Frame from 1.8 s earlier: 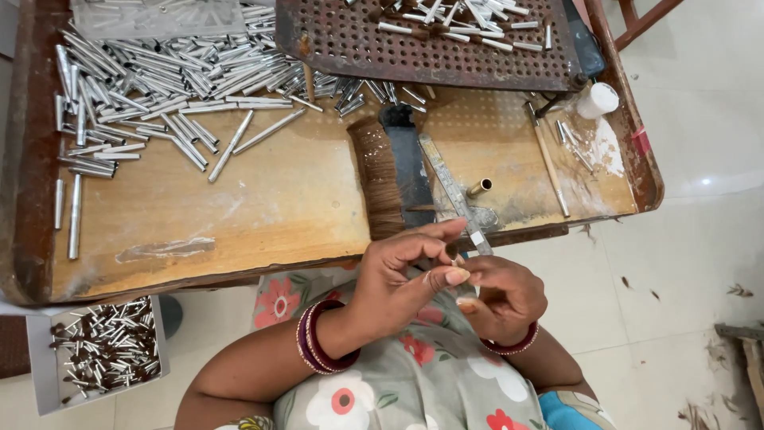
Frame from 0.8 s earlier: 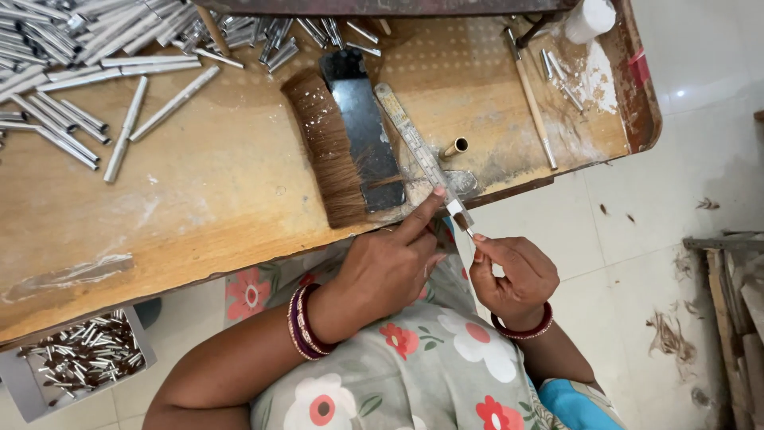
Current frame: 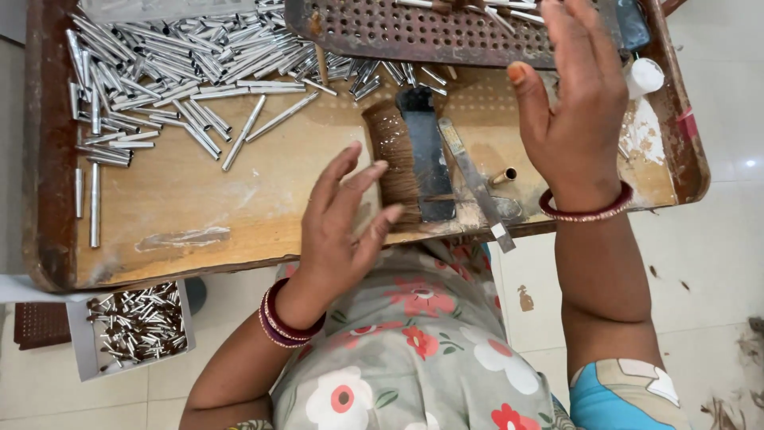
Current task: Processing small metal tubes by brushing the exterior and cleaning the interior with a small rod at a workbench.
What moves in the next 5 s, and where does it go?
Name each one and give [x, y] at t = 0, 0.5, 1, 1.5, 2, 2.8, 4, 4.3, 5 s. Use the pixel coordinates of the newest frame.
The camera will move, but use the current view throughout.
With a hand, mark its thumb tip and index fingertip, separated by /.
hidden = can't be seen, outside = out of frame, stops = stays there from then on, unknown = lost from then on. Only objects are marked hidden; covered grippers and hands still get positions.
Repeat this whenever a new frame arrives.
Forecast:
tuft of brown bristles: hidden hidden hidden [416, 212] [461, 246] [482, 237] [530, 185] [518, 186] [524, 176]
left hand: [381, 195]/[370, 155] [408, 236]/[376, 159] [387, 238]/[380, 205] [390, 231]/[389, 220] [448, 242]/[435, 246] [477, 246]/[467, 254] [420, 170]/[402, 133] [365, 168]/[353, 191] [376, 170]/[365, 175]
right hand: [515, 79]/[527, 60] [436, 221]/[447, 209] [399, 212]/[407, 210] [434, 212]/[440, 205] [447, 253]/[457, 224] [487, 252]/[491, 237] [494, 187]/[531, 139] [479, 182]/[500, 172] [487, 178]/[509, 173]

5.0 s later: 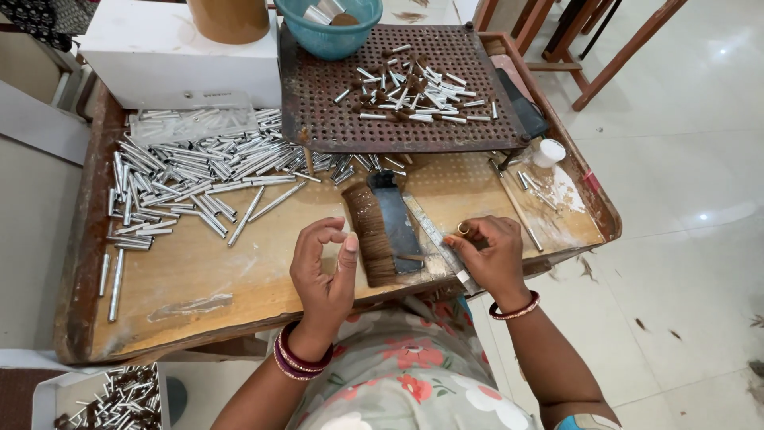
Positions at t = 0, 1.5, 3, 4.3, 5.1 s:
short brass cylinder: [464, 229] [450, 237] stops
tuft of brown bristles: [475, 235] [455, 267] [460, 269] [446, 288] [450, 290]
left hand: [352, 239]/[345, 245] [442, 264]/[443, 276] [218, 212]/[215, 207] [419, 291]/[417, 278] [419, 296]/[414, 286]
right hand: [447, 240]/[463, 234] [472, 267]/[467, 263] [466, 269]/[470, 263] [459, 283]/[454, 279] [436, 330]/[443, 271]

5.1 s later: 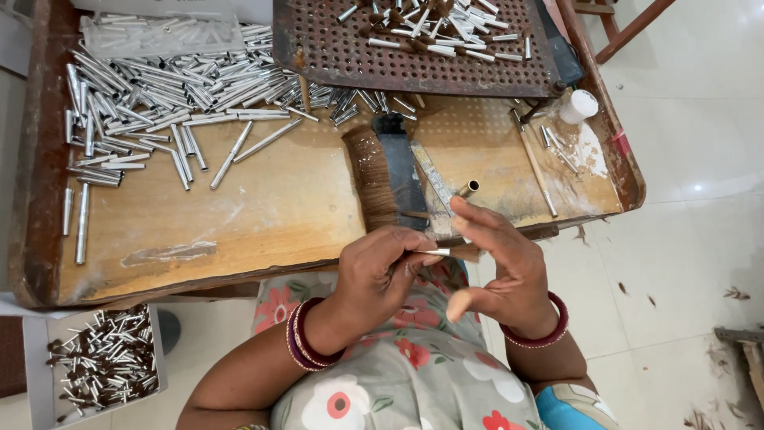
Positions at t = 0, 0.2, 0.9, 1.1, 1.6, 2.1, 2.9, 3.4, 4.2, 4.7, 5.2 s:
small silver tube: [437, 252] [436, 251] [433, 249] [403, 231] [381, 208] [390, 215] [445, 267] [461, 271] [464, 266] [452, 269] [447, 259]
wooden-handled thin rod: [536, 165] [536, 165] [536, 165] [536, 165] [440, 239] [478, 231] [538, 159] stops
tuft of brown bristles: [464, 252] [461, 249] hidden hidden hidden [377, 209] hidden hidden [449, 253] [445, 248] [441, 244]
left hand: [428, 255]/[425, 245] [432, 256]/[425, 246] [435, 260]/[437, 247] [407, 238]/[406, 230] [381, 213]/[382, 207] [396, 222]/[392, 219] [431, 254]/[431, 253] [347, 189]/[359, 190] [441, 257]/[455, 246] [440, 249]/[444, 250] [443, 254]/[447, 236]
right hand: [446, 295]/[460, 231] [466, 256]/[477, 237] [450, 273]/[451, 253] [520, 171]/[539, 160] [469, 254]/[480, 249] [478, 235]/[485, 226] [447, 279]/[449, 267] [467, 282]/[460, 269] [463, 276]/[464, 264] [452, 279]/[456, 268] [448, 271]/[452, 261]

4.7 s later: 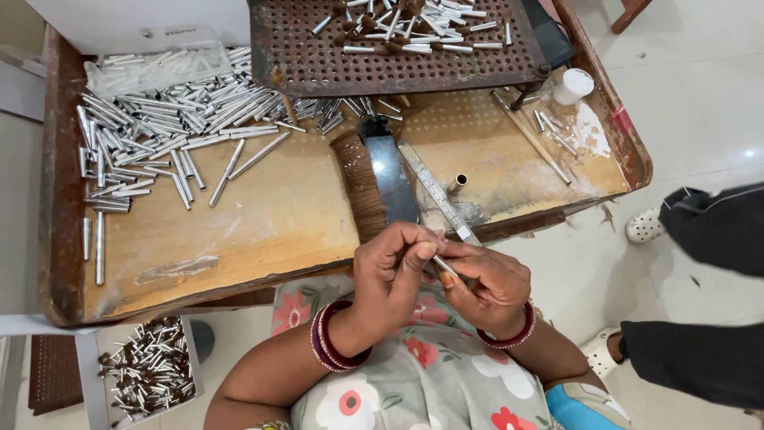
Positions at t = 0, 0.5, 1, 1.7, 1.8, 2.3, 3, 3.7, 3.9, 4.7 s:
small silver tube: [443, 264] [439, 254] [427, 242] [478, 150] [477, 155] [475, 157] [475, 156] [473, 162] [477, 161] [481, 158]
tuft of brown bristles: [436, 243] [431, 239] [414, 234] [468, 135] [468, 143] [466, 145] [463, 145] [462, 152] [467, 149] [472, 148]
left hand: [427, 245]/[433, 245] [431, 250]/[436, 231] [432, 253]/[435, 246] [326, 200]/[319, 189] [326, 201]/[320, 188] [367, 337]/[357, 294] [369, 292]/[367, 274] [311, 208]/[319, 209] [314, 211]/[323, 212] [311, 202]/[320, 205]
right hand: [444, 274]/[449, 262] [442, 266]/[446, 255] [440, 260]/[453, 253] [482, 163]/[487, 159] [482, 165]/[487, 161] [482, 166]/[487, 160] [479, 166]/[485, 162] [478, 172]/[484, 168] stops

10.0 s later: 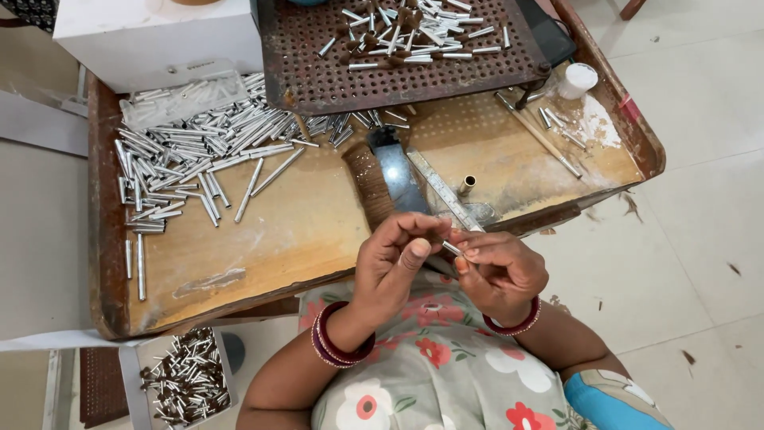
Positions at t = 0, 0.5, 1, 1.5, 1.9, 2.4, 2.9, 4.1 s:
small silver tube: [452, 248] [443, 252] [458, 257] [495, 258] [494, 258] [434, 258] hidden hidden
tuft of brown bristles: hidden hidden [449, 246] [487, 249] [484, 245] [423, 252] hidden hidden
left hand: [419, 241]/[433, 223] [424, 237]/[433, 238] [454, 267]/[456, 255] [457, 290]/[451, 269] [461, 285]/[461, 264] [425, 263]/[423, 254] [393, 254]/[366, 202] [324, 241]/[304, 199]
right hand: [460, 260]/[471, 254] [451, 263]/[464, 260] [464, 273]/[480, 262] [507, 268]/[502, 258] [499, 268]/[504, 261] [437, 280]/[434, 265] [437, 115]/[443, 87] [398, 233]/[398, 220]

